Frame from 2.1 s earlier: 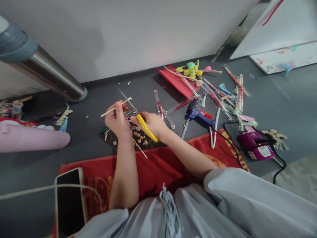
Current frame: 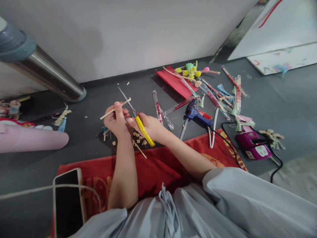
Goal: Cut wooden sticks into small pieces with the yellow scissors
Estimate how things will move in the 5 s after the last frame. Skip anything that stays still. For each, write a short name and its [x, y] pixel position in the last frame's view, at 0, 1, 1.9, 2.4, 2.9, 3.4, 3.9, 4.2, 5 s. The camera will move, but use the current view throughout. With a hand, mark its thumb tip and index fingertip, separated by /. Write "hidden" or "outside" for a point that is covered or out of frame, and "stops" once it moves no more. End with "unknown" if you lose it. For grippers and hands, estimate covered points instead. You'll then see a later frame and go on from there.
yellow-handled scissors: [137, 116] [136, 117] [137, 117] [137, 117] [140, 115] [141, 114] [142, 113] [145, 109] [150, 104]
thin wooden stick: [115, 108] [116, 109] [115, 110] [115, 111] [118, 111] [119, 112] [120, 112] [123, 108] [130, 95]
left hand: [116, 99]/[123, 109] [115, 100]/[120, 109] [115, 101]/[121, 113] [115, 102]/[126, 114] [116, 102]/[126, 115] [119, 103]/[129, 114] [121, 102]/[130, 114] [127, 101]/[132, 112] [136, 101]/[136, 102]
right hand: [126, 120]/[137, 124] [126, 119]/[138, 124] [126, 120]/[137, 124] [126, 121]/[137, 124] [130, 118]/[142, 126] [131, 118]/[142, 125] [133, 117]/[146, 124] [136, 112]/[148, 121] [141, 103]/[147, 118]

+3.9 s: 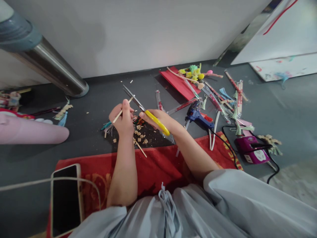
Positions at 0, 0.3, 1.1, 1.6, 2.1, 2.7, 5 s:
yellow-handled scissors: [146, 111] [149, 107] [154, 103] [147, 106] [148, 107] [146, 108] [158, 98]
thin wooden stick: [123, 109] [127, 105] [134, 92] [128, 98] [128, 96] [127, 98] [142, 82]
left hand: [125, 99]/[133, 112] [131, 98]/[135, 110] [140, 99]/[139, 100] [140, 100]/[145, 101] [153, 112]/[151, 100] [159, 121]/[153, 99] [151, 109]/[149, 94]
right hand: [136, 114]/[148, 123] [139, 110]/[151, 120] [145, 101]/[150, 117] [138, 105]/[143, 121] [140, 109]/[142, 116] [139, 110]/[142, 115] [154, 94]/[141, 115]

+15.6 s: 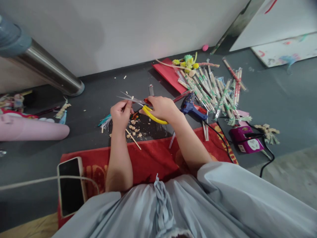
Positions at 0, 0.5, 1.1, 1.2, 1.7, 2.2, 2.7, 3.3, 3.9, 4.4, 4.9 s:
right hand: [138, 111]/[150, 105] [138, 109]/[148, 102] [138, 110]/[149, 103] [138, 110]/[149, 104] [138, 110]/[147, 101] [138, 110]/[148, 104] [137, 109]/[148, 101] [138, 111]/[146, 99] [138, 113]/[149, 102] [138, 110]/[147, 103] [139, 113]/[149, 108]

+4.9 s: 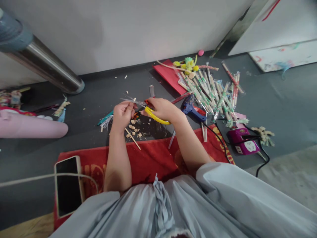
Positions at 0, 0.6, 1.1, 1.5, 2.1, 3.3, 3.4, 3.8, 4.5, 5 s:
yellow-handled scissors: [146, 106] [147, 103] [151, 101] [151, 101] [151, 101] [148, 103] stops
thin wooden stick: [132, 106] [132, 107] [121, 105] [121, 105] [121, 105] [130, 102] [130, 102] [131, 103] [131, 105] [132, 106]
left hand: [134, 102]/[136, 110] [136, 102]/[138, 108] [123, 103]/[124, 100] [124, 104]/[124, 100] [124, 103]/[124, 99] [132, 99]/[136, 102] [132, 99]/[137, 102] [132, 99]/[137, 103] [133, 103]/[136, 106] [136, 105]/[139, 107]
right hand: [140, 113]/[149, 108] [141, 110]/[150, 106] [147, 106]/[157, 97] [149, 105]/[158, 96] [148, 106]/[157, 96] [142, 109]/[153, 103] stops

